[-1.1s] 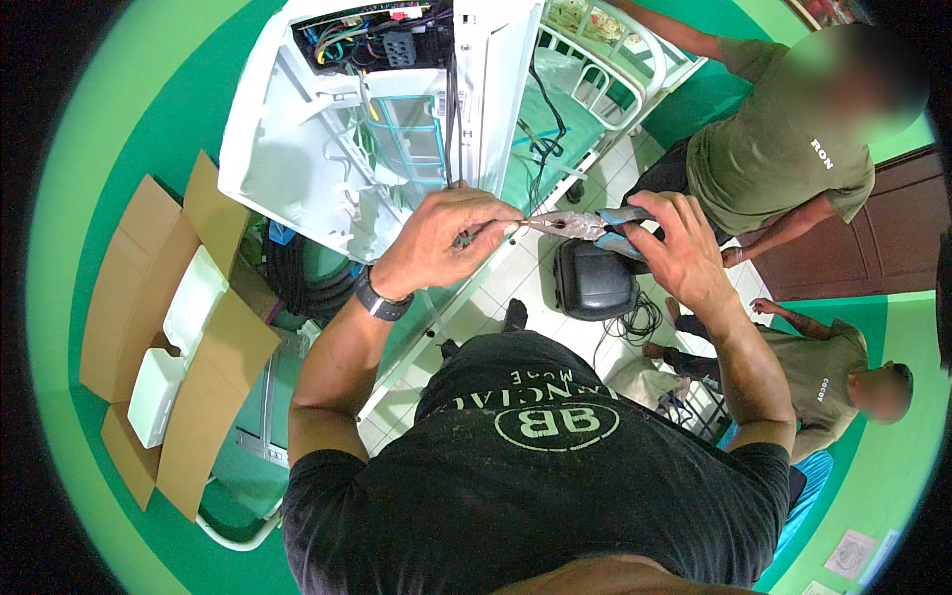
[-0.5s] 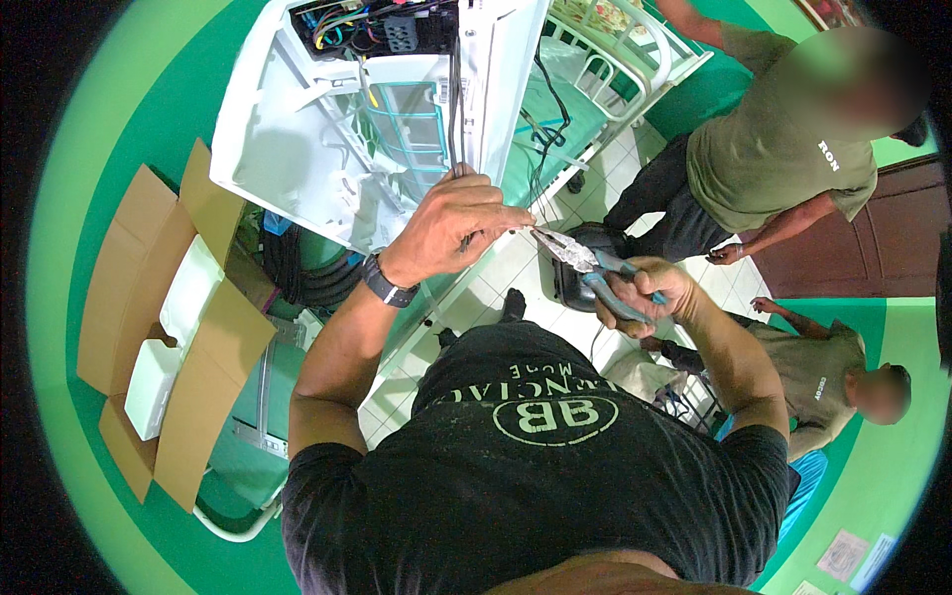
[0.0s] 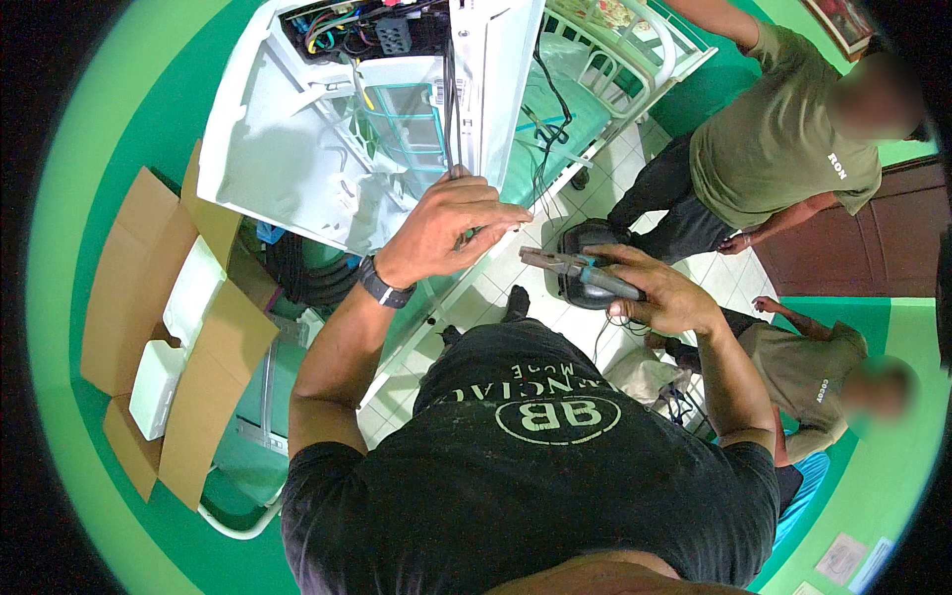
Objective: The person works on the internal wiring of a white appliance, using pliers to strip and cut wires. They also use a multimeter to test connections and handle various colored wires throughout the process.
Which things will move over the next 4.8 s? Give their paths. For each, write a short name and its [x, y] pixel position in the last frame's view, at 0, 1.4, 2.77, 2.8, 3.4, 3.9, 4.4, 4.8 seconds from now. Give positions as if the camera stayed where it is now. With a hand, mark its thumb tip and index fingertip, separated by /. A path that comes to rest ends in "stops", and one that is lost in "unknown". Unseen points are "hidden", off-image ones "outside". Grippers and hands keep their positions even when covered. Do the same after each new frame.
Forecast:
blue-gray handled pliers: [580, 271] [541, 119] stops
dark multi-wire electrical cable: [451, 140] [445, 154] [359, 225] stops
left hand: [504, 227]/[522, 218] [376, 281]/[372, 228] [413, 266]/[413, 254] [401, 273]/[403, 267] [362, 319]/[345, 316] [416, 399]/[412, 398] [457, 382]/[453, 376] [459, 374]/[454, 374]
right hand: [612, 316]/[598, 283] [533, 129]/[534, 122] [595, 256]/[594, 249] [597, 257]/[597, 250] [616, 299]/[619, 292] [558, 199]/[555, 200] [510, 118]/[504, 108] [485, 115]/[485, 108]

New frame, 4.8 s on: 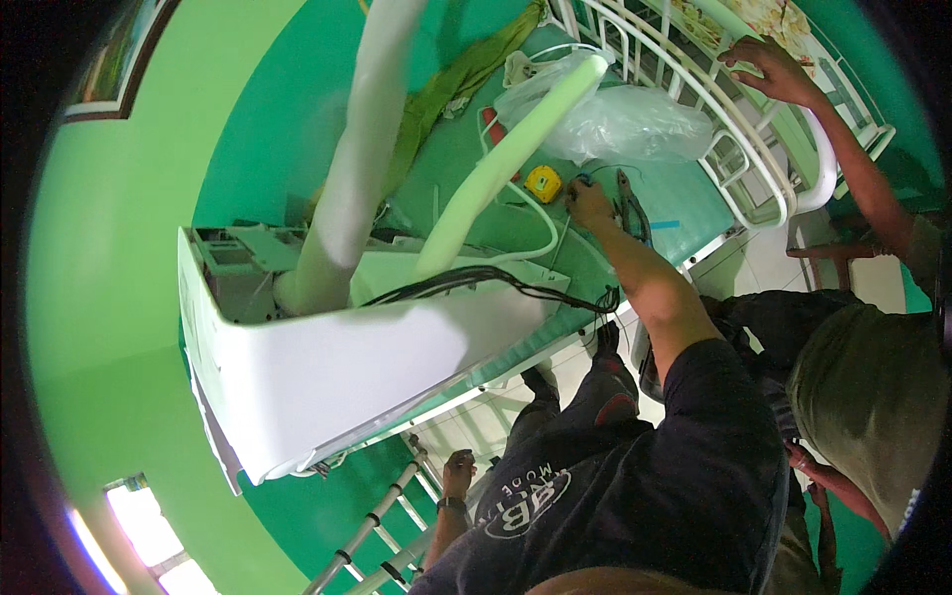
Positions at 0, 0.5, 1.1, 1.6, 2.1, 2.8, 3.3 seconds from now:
dark multi-wire electrical cable: [309, 487] [309, 487] [311, 480] [313, 479] [295, 480] [280, 499] [297, 472]
blue and black screwdriver: [582, 187] [675, 178] [667, 361] [565, 179] [609, 90] [659, 180] outside
left hand: [471, 455]/[471, 451] [445, 402]/[447, 395] [315, 466]/[312, 425] [316, 438]/[325, 432] [300, 448]/[294, 419] [284, 453]/[283, 441] [291, 423]/[295, 410]
right hand: [567, 198]/[570, 185] [673, 169]/[710, 157] [645, 302]/[692, 248] [549, 148]/[559, 134] [576, 76]/[593, 62] [619, 142]/[649, 131] outside

